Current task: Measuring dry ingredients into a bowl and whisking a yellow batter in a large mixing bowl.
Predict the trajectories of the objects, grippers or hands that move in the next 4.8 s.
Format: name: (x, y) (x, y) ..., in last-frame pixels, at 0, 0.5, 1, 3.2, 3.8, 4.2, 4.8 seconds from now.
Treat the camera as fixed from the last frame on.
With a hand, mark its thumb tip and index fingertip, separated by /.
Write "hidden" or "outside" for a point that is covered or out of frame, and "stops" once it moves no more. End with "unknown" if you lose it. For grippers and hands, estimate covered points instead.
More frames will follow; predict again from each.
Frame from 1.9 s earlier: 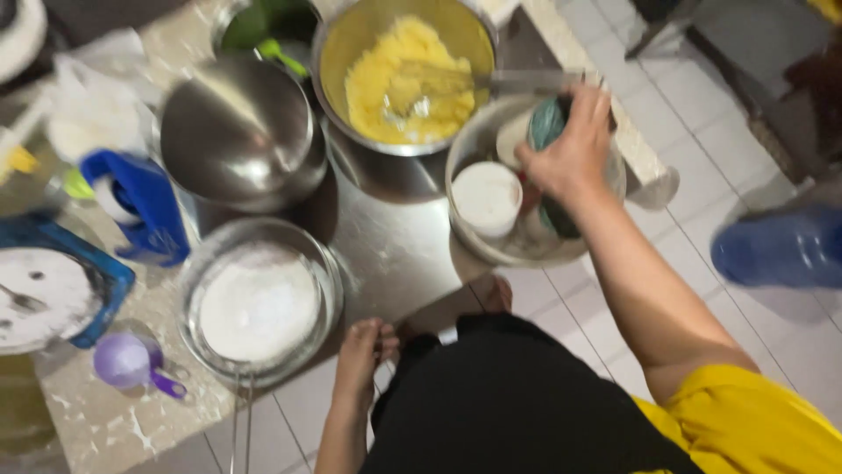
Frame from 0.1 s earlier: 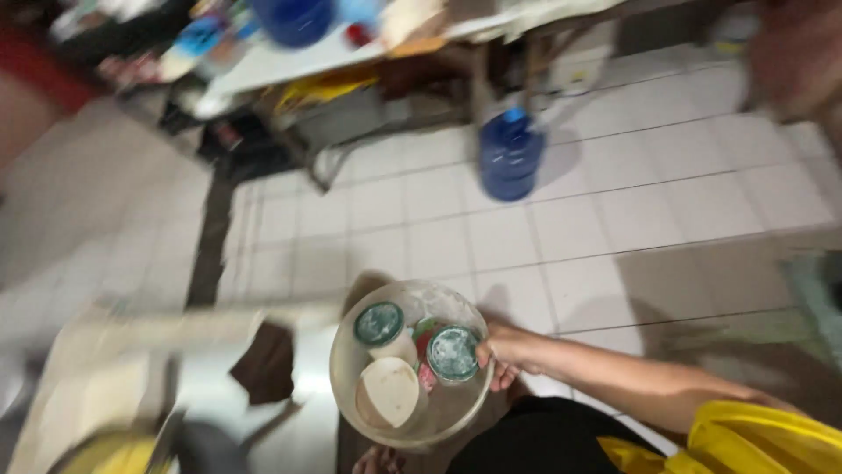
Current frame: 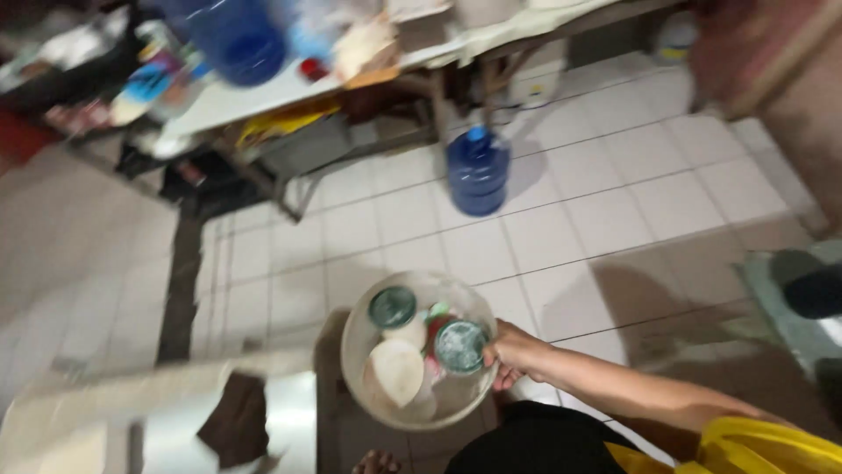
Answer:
round translucent plastic tub: (420, 350) (586, 207) (513, 85) hidden hidden hidden hidden
brown cloth: (237, 420) (237, 420) (237, 420) (237, 420) (237, 420) (243, 444) outside
left hand: (351, 450)/(364, 456) (475, 258)/(470, 260) (406, 183)/(404, 187) (537, 378)/(553, 362) (420, 405)/(380, 450) outside outside
right hand: (487, 365)/(480, 335) (624, 242)/(621, 243) (547, 99)/(547, 104) (313, 81)/(302, 83) (389, 443)/(397, 454) (253, 430)/(237, 434) outside

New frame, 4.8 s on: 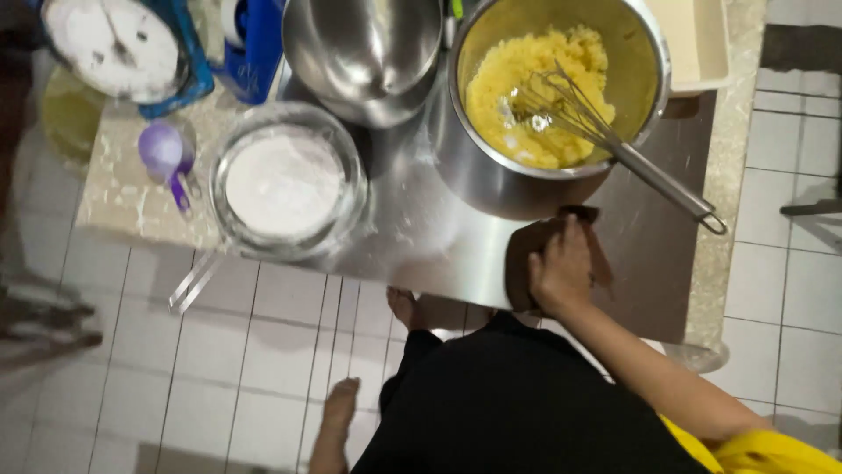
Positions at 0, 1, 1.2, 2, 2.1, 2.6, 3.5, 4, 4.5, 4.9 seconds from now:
brown cloth: (546, 257) (460, 228) (573, 246) (601, 254) stops
metal sieve with wire handle: (283, 182) (278, 189) (281, 187) (304, 187) (301, 193) (296, 189) (273, 178) (274, 182) (283, 182) (270, 190)
round metal flour pan: (289, 184) (283, 193) (286, 189) (310, 186) stops
left hand: (360, 377)/(359, 381) (211, 211)/(202, 207) (211, 206)/(206, 206) (248, 228)/(247, 251) (247, 227)/(244, 255) (243, 230)/(246, 257) (210, 210)/(228, 245) (203, 214)/(227, 249) (209, 211)/(242, 247) (189, 214)/(219, 253)
right hand: (534, 256)/(559, 231) (468, 244)/(469, 211) (572, 258)/(577, 230) (409, 200)/(418, 166) (377, 162)/(396, 115) (333, 184)/(332, 138) (280, 237)/(270, 230) (300, 224)/(288, 214) (285, 237)/(290, 236) (312, 221)/(310, 221)

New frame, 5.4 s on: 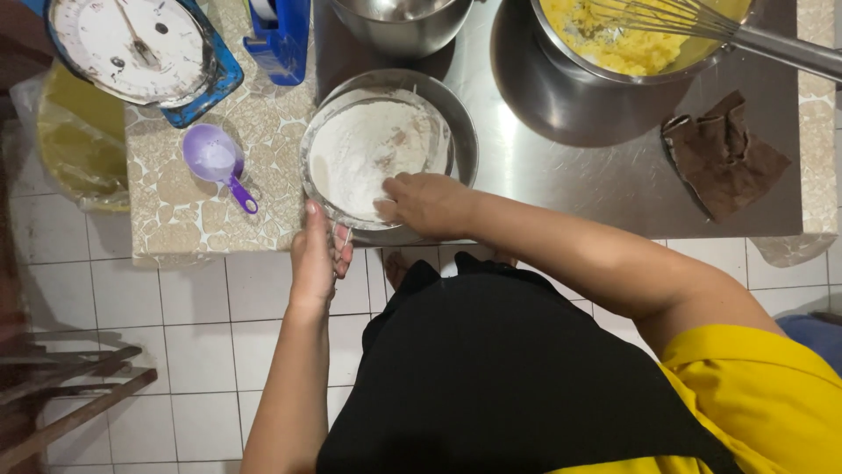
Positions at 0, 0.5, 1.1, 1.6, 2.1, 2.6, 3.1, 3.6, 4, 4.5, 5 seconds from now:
metal sieve with wire handle: (375, 157) (365, 151) (367, 151) (371, 157) (378, 151) (372, 147) (372, 138) (375, 142) (379, 141) (373, 147) (383, 145)
left hand: (305, 202)/(348, 234) (295, 203)/(340, 233) (310, 209)/(336, 239) (295, 200)/(329, 237) (291, 191)/(339, 229) (299, 201)/(349, 227) (316, 218)/(344, 239) (306, 213)/(338, 238) (310, 202)/(341, 233) (278, 195)/(332, 230) (308, 210)/(349, 231)
right hand: (394, 216)/(397, 211) (404, 189)/(406, 186) (434, 208)/(388, 171) (418, 206)/(415, 196) (410, 214)/(399, 205) (390, 206)/(390, 203) (419, 221)/(385, 183) (414, 238)/(374, 189) (397, 239)/(370, 185) (387, 212)/(390, 201) (400, 234)/(382, 205)

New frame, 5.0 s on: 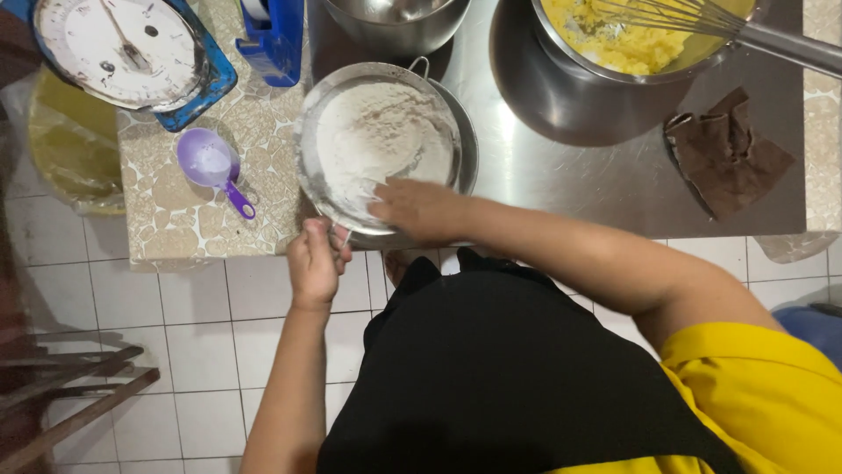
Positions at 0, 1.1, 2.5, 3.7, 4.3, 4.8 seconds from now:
metal sieve with wire handle: (379, 147) (371, 145) (355, 133) (357, 150) (346, 148) (356, 148)
left hand: (304, 216)/(346, 236) (301, 211)/(332, 241) (359, 232)/(345, 242) (357, 233)/(343, 244) (353, 233)/(342, 245) (350, 234)/(336, 245)
right hand: (398, 237)/(379, 208) (389, 224)/(379, 202) (385, 214)/(372, 198) (392, 184)/(388, 187) (388, 127)/(400, 83) (401, 135)/(416, 101)

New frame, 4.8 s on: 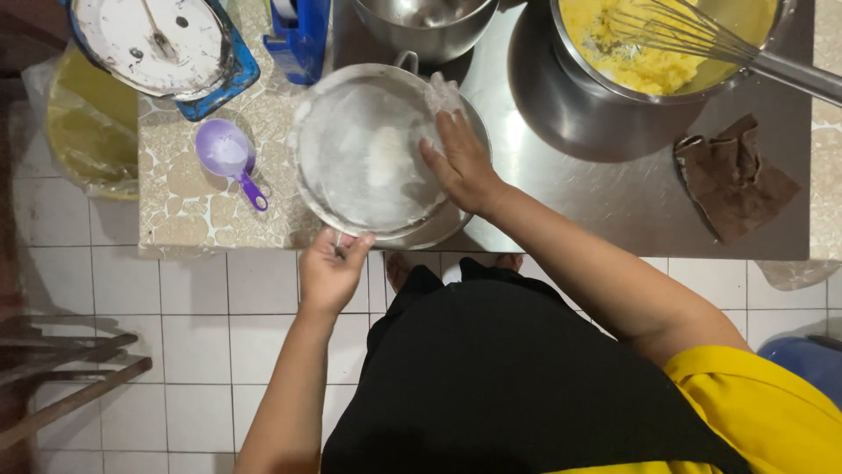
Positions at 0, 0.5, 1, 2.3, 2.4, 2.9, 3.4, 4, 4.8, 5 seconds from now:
metal sieve with wire handle: (375, 150) (390, 157) (382, 155) outside outside (42, 251) outside outside outside outside
left hand: (363, 233)/(348, 243) (369, 234)/(354, 241) (369, 238)/(356, 246) outside outside outside/(10, 202) (100, 159)/(105, 175) (149, 304)/(145, 318) outside outside
right hand: (423, 139)/(439, 108) (428, 123)/(447, 90) (435, 121)/(453, 92) (408, 170)/(420, 151) (408, 167)/(420, 145) (412, 201)/(409, 178) (390, 214)/(378, 184) (411, 215)/(396, 191) (159, 261)/(146, 247) (103, 232)/(91, 220)

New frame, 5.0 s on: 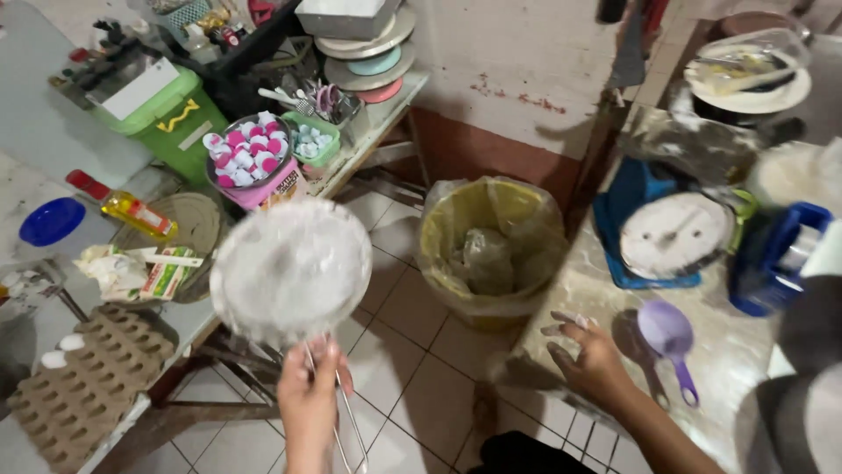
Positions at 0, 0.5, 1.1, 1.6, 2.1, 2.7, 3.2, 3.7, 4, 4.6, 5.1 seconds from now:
metal sieve with wire handle: (291, 273) outside outside outside outside outside outside hidden hidden hidden hidden
square metal baking pan: (346, 16) (346, 16) (346, 16) outside outside outside outside hidden hidden hidden hidden
left hand: (332, 342)/(332, 346) (328, 68)/(336, 96) (349, 9)/(351, 33) outside/(321, 14) outside (461, 124)/(483, 157) (441, 90)/(463, 109) (432, 100)/(456, 74) (548, 264)/(571, 233) outside/(753, 471) outside/(784, 470)
right hand: (551, 347)/(546, 331) (515, 263)/(508, 250) (488, 222)/(489, 222) (471, 195)/(475, 196) (499, 196)/(483, 206) (460, 109)/(482, 92) (423, 112)/(425, 107) (504, 213)/(486, 217) (660, 303)/(643, 267) outside outside

